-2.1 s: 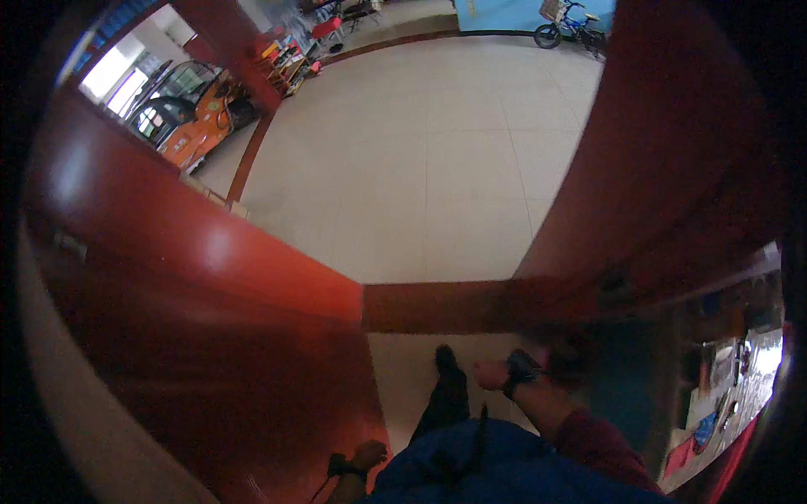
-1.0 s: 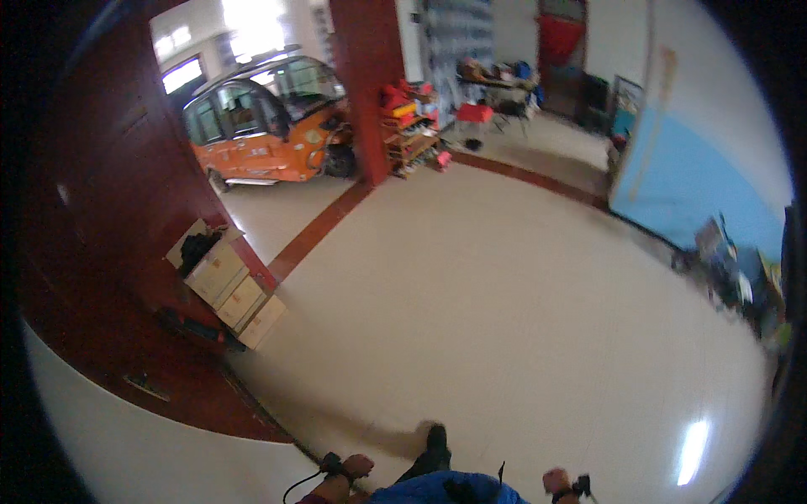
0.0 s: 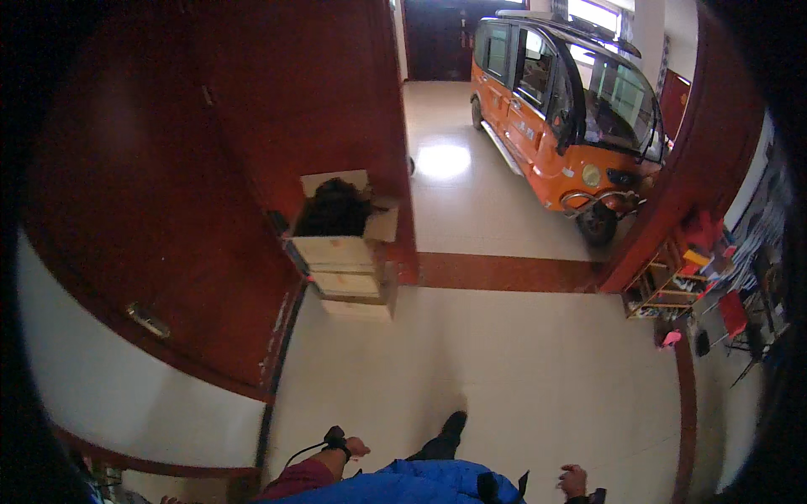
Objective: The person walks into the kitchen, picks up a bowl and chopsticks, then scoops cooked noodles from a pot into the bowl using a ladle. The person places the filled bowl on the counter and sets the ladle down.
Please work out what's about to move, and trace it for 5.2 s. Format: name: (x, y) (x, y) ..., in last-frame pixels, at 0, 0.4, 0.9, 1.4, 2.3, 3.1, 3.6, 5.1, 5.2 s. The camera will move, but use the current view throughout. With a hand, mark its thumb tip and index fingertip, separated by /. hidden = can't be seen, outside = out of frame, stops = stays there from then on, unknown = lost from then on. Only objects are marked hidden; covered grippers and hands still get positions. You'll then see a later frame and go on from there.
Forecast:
left hand: (370, 450)/(362, 455) (453, 335)/(450, 343) (450, 306)/(449, 312) (453, 215)/(450, 221) (415, 177)/(412, 181) (402, 137)/(400, 137) (395, 111)/(394, 113) (382, 97)/(383, 99) (379, 95)/(379, 97)
right hand: (559, 476)/(557, 474) (573, 435)/(571, 432) (583, 280)/(585, 286) (560, 241)/(562, 248) (496, 149)/(498, 153) (466, 115)/(468, 118) (454, 104)/(454, 107) (387, 79)/(388, 80) (378, 77)/(381, 78)

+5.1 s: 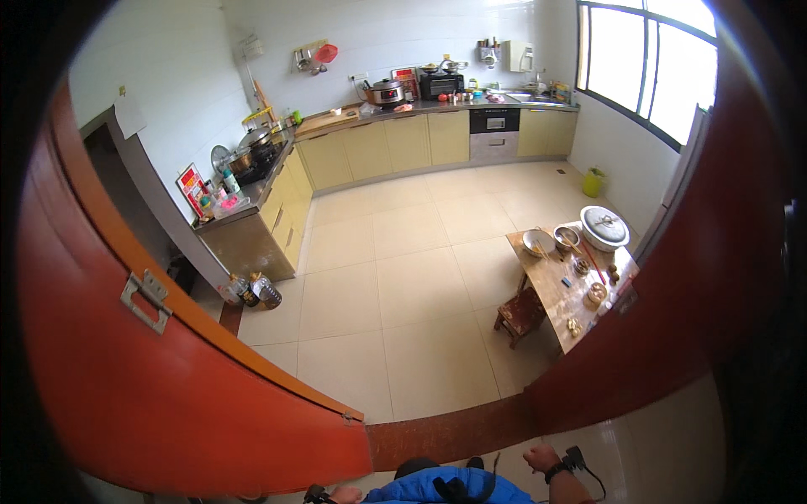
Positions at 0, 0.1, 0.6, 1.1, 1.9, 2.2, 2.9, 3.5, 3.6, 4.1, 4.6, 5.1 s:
bunch of wooden chopsticks: hidden hidden hidden (547, 250) (547, 250) (547, 250) (550, 250) (574, 246) (572, 247) (574, 246) (585, 256) (584, 257)
left hand: (358, 494)/(361, 494) (362, 485)/(366, 484) (371, 380)/(373, 386) (380, 300)/(378, 306) (431, 220)/(428, 224) (453, 219)/(449, 223) (472, 230)/(470, 234) (468, 234)/(465, 237) (468, 235)/(465, 239) (475, 240)/(471, 244) (506, 253)/(503, 258) (517, 257)/(515, 258)
right hand: (523, 461)/(528, 462) (521, 426)/(526, 434) (522, 354)/(527, 370) (514, 294)/(517, 307) (537, 274)/(545, 281) (537, 274)/(548, 278) (544, 273)/(544, 278) (572, 271)/(577, 270) (573, 272)/(577, 272) (572, 270)/(575, 273) (571, 272)/(568, 278) (568, 272)/(568, 276)

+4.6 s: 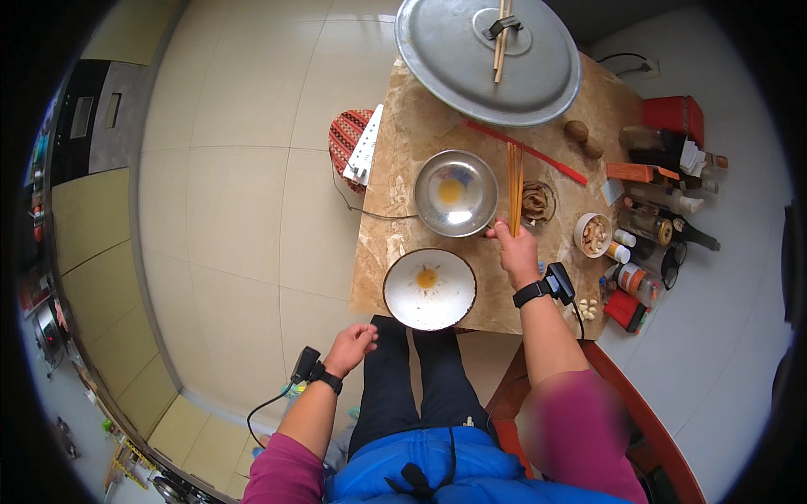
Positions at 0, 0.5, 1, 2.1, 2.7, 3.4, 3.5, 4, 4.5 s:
white ceramic bowl with dark rim: (430, 289) (429, 288) (427, 296) (180, 419) (107, 388) (57, 326) (52, 321) (46, 304) (45, 303)
small steel bowl: (455, 193) (454, 193) (461, 193) (235, 390) (104, 295) (39, 268) (35, 267) (41, 263) (36, 269)
bunch of wooden chopsticks: (516, 189) (512, 186) (512, 189) hidden (92, 244) (33, 235) hidden (37, 242) (32, 246)
left hand: (371, 331)/(375, 333) (388, 312)/(386, 312) (400, 314)/(394, 318) (209, 416)/(212, 414) (141, 399)/(142, 392) (78, 337)/(80, 336) (71, 332)/(73, 331) (61, 314)/(62, 312) (61, 310)/(62, 307)
right hand: (497, 223)/(495, 225) (487, 218)/(489, 221) (493, 217)/(496, 220) (330, 365)/(354, 341) (136, 254)/(140, 255) (50, 232)/(52, 232) (46, 233)/(47, 233) (47, 237)/(50, 231) (41, 240)/(45, 234)

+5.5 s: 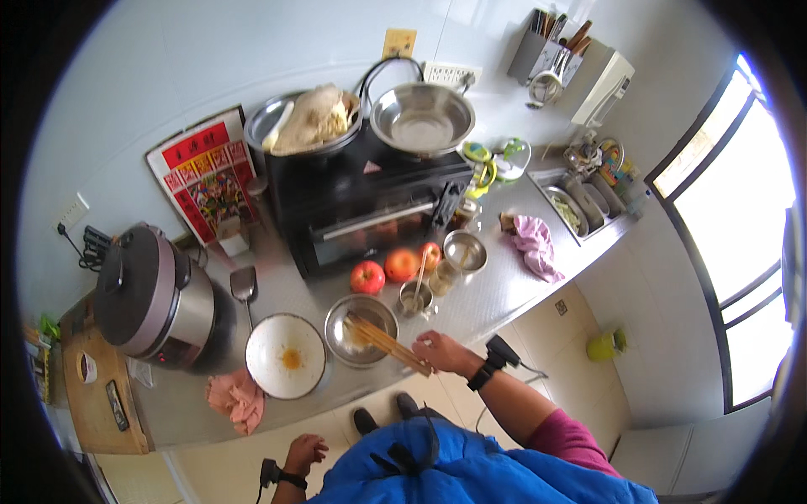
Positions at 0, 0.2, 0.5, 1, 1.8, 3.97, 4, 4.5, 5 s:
wide shiny steel basin: (421, 120) (421, 120) (421, 120) (413, 120) (534, 255) (518, 279) stops
large dark bowl: hidden hidden hidden (517, 122) (517, 122) (589, 237) (593, 251) (544, 387) (492, 449)
long steel serving spoon: hidden hidden hidden hidden (404, 126) (505, 213) (506, 229) (491, 362) (496, 424)
left hand: (318, 438)/(321, 441) (317, 440)/(321, 443) (322, 463)/(329, 464) (390, 489)/(383, 482) (352, 466)/(351, 463) (362, 424)/(369, 415) (378, 421)/(384, 410) (467, 423)/(461, 398) (440, 471)/(427, 444)
right hand: (414, 345)/(418, 344) (456, 301)/(452, 309) (493, 178)/(484, 193) (454, 114)/(454, 132) (551, 274)/(548, 284) (549, 250)/(541, 259) (551, 263)/(542, 271) (533, 367)/(513, 354) (533, 410)/(519, 405)

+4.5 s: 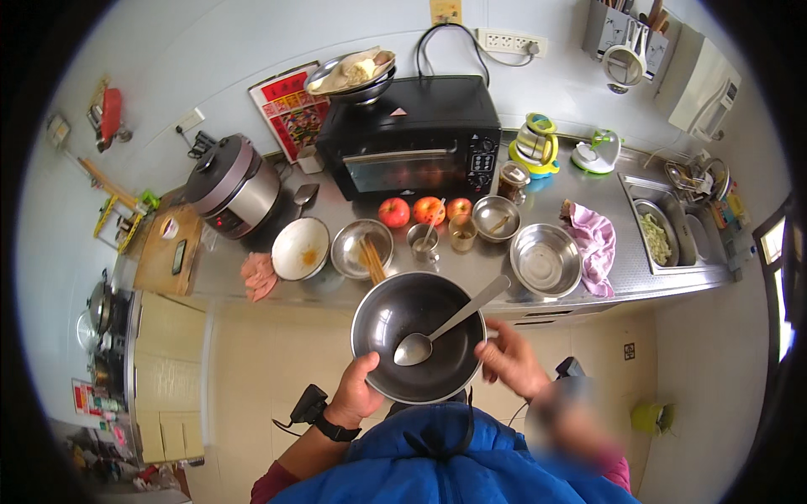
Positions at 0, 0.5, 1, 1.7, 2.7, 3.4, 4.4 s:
large dark bowl: (419, 336) (349, 373) (302, 376) (303, 378) (313, 371) (297, 374) (160, 372)
long steel serving spoon: (450, 323) (413, 384) (378, 357) (420, 324) (527, 223) (544, 276) hidden
left hand: (372, 352)/(396, 336) (324, 378)/(341, 356) (288, 380)/(303, 358) (270, 381)/(291, 366) (274, 390)/(294, 366) (266, 393)/(285, 372) (161, 398)/(166, 382)
right hand: (476, 343)/(477, 326) (445, 388)/(441, 377) (417, 403)/(411, 393) (449, 363)/(435, 369) (530, 266)/(520, 269) (546, 293)/(526, 302) (264, 361)/(271, 366)

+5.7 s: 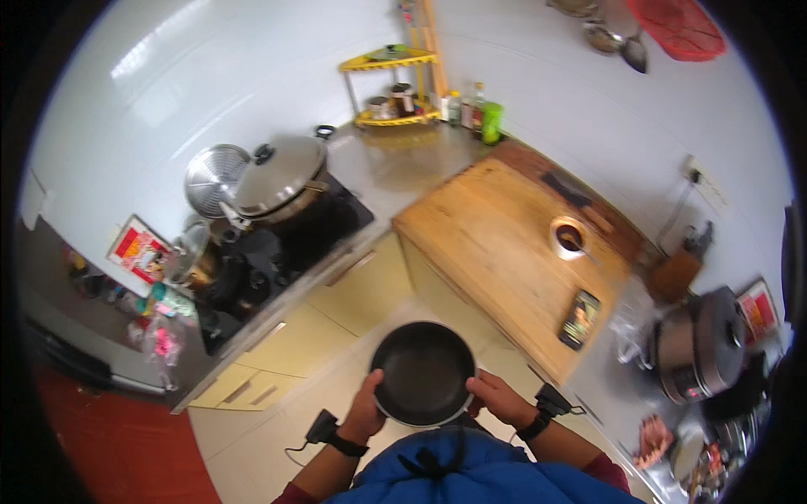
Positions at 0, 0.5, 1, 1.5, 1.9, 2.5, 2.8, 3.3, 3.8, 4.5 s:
large dark bowl: (424, 373) (465, 282) (466, 260) (468, 262) (475, 266) (471, 261) (484, 267) (490, 274) (477, 272) (490, 265)
steel wok lid with black knob: (277, 174) (277, 174) (277, 184) (265, 182) (265, 175) (362, 126) (427, 158) (464, 193) stops
left hand: (377, 371)/(401, 366) (273, 232)/(283, 233) (261, 159)/(253, 163) (254, 164)/(246, 165) (249, 153)/(238, 154) (351, 91)/(337, 92) (424, 134)/(409, 127) (467, 176)/(453, 167) (461, 185)/(445, 172) (344, 287)/(350, 290)
right hand: (470, 380)/(459, 385) (487, 307)/(481, 309) (477, 290)/(467, 295) (478, 292)/(469, 299) (484, 295)/(476, 296) (486, 289)/(477, 289) (498, 295)/(488, 294) (504, 301)/(497, 299) (494, 296)/(488, 299) (495, 295)/(484, 308)

